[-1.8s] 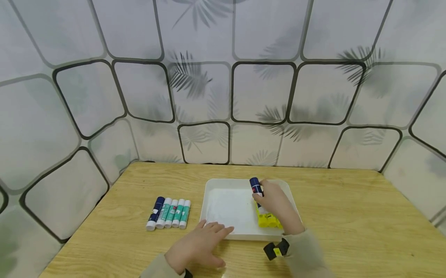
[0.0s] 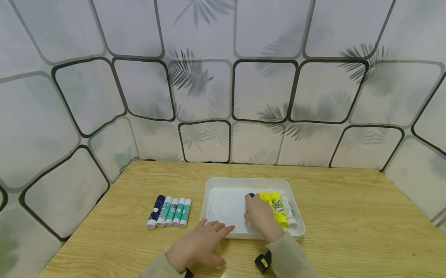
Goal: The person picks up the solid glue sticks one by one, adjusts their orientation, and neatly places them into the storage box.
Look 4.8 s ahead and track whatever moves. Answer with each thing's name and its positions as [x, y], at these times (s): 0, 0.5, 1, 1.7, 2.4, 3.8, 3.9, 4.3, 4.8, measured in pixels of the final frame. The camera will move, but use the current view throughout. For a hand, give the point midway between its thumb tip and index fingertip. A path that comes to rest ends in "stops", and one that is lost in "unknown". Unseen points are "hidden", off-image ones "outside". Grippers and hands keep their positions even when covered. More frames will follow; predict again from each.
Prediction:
right hand: [245, 207] [247, 206] [246, 206] [244, 201] [252, 197] [276, 235] [276, 237] [277, 239] [276, 242]

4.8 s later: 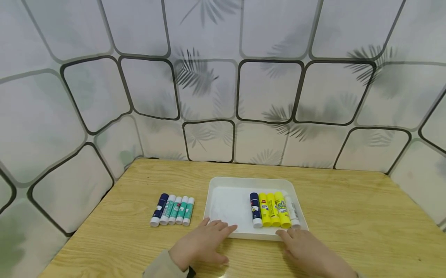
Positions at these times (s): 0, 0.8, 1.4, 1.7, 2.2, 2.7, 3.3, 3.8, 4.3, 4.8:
green and white glue stick: [189, 212] [189, 212] [189, 212] [189, 212] [194, 212] [198, 214] [197, 208] [200, 201] [207, 201] [213, 202]
left hand: [234, 243] [228, 220] [192, 195] [190, 202] [194, 207] [199, 206] [197, 199] [201, 193] [208, 192] [214, 196]

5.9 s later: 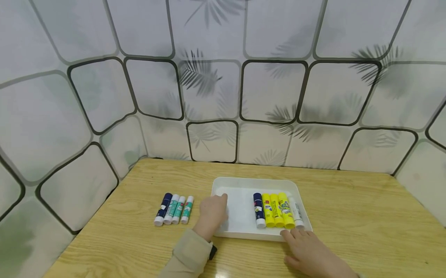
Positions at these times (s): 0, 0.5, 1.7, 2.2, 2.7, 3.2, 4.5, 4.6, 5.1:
green and white glue stick: [224, 213] [224, 214] hidden hidden hidden hidden [216, 209] stops
left hand: [224, 207] [224, 209] [224, 214] [220, 210] [220, 212] [219, 210] [191, 201] stops

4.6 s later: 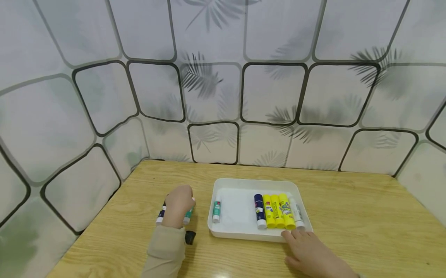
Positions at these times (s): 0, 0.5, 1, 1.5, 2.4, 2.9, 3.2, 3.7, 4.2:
green and white glue stick: [189, 211] [189, 211] [191, 211] [194, 211] [197, 212] [198, 206] [200, 201] [204, 197] [213, 200]
left hand: [192, 201] [191, 201] [193, 203] [194, 204] [198, 209] [199, 205] [201, 200] [204, 197] [213, 200]

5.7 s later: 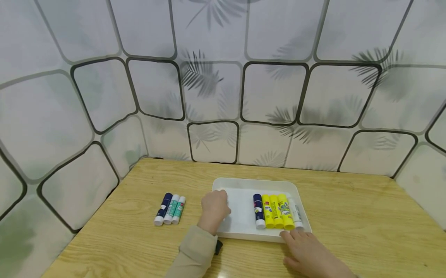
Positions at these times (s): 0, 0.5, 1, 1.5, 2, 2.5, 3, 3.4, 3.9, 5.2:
left hand: [226, 208] [227, 211] [227, 211] [226, 212] [225, 210] [224, 208] [224, 208] [225, 206] [218, 196] [182, 202]

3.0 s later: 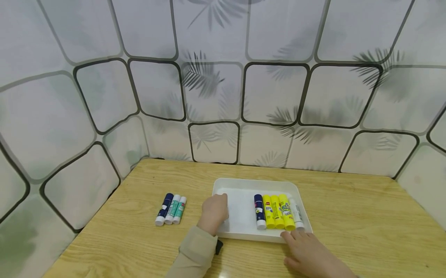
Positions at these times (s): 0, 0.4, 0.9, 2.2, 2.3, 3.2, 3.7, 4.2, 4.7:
green and white glue stick: [180, 210] [180, 210] [180, 210] [180, 210] [180, 210] [183, 211] [189, 211] [194, 211] [194, 210]
left hand: [225, 208] [226, 206] [219, 197] [183, 202] [183, 204] [185, 203] [191, 204] [195, 205] [196, 204]

